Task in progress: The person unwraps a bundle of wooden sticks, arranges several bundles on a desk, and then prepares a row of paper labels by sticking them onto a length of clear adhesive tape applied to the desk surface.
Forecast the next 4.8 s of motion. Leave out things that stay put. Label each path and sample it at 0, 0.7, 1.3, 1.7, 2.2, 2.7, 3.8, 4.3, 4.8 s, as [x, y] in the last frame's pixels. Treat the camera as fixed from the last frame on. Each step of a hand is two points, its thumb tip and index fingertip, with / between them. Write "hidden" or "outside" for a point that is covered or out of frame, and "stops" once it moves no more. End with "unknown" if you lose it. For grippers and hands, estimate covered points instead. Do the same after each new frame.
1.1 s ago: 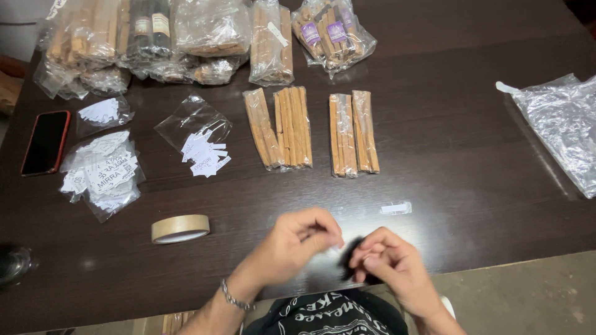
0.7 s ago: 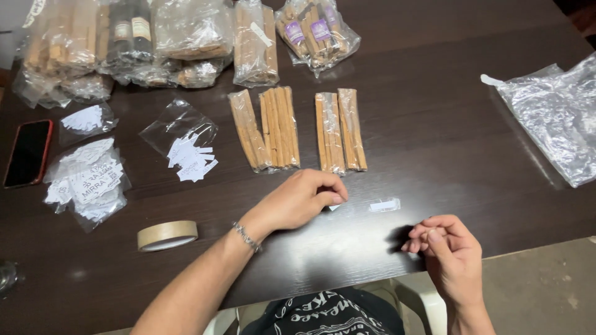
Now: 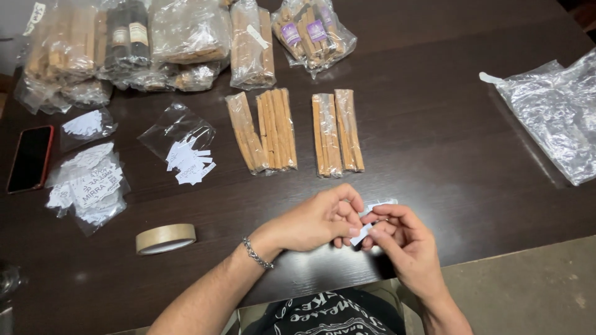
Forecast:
small white paper label: [361, 234] [360, 234] [357, 244] [365, 224] [356, 210] [356, 208] [357, 207] [355, 210] [356, 213]
left hand: [360, 231]/[360, 215] [349, 233]/[356, 234] [356, 244]/[350, 249] [357, 221]/[350, 232] [355, 207]/[342, 217] [355, 206]/[341, 215] [346, 207]/[332, 204] [346, 208]/[339, 204] [328, 224]/[347, 213]
right hand: [374, 232]/[375, 212] [367, 243]/[366, 240] [363, 249]/[361, 248] [375, 235]/[375, 225] [385, 231]/[395, 202] [370, 237]/[385, 204] [370, 235]/[384, 204] [370, 236]/[385, 205] [368, 245]/[392, 199]

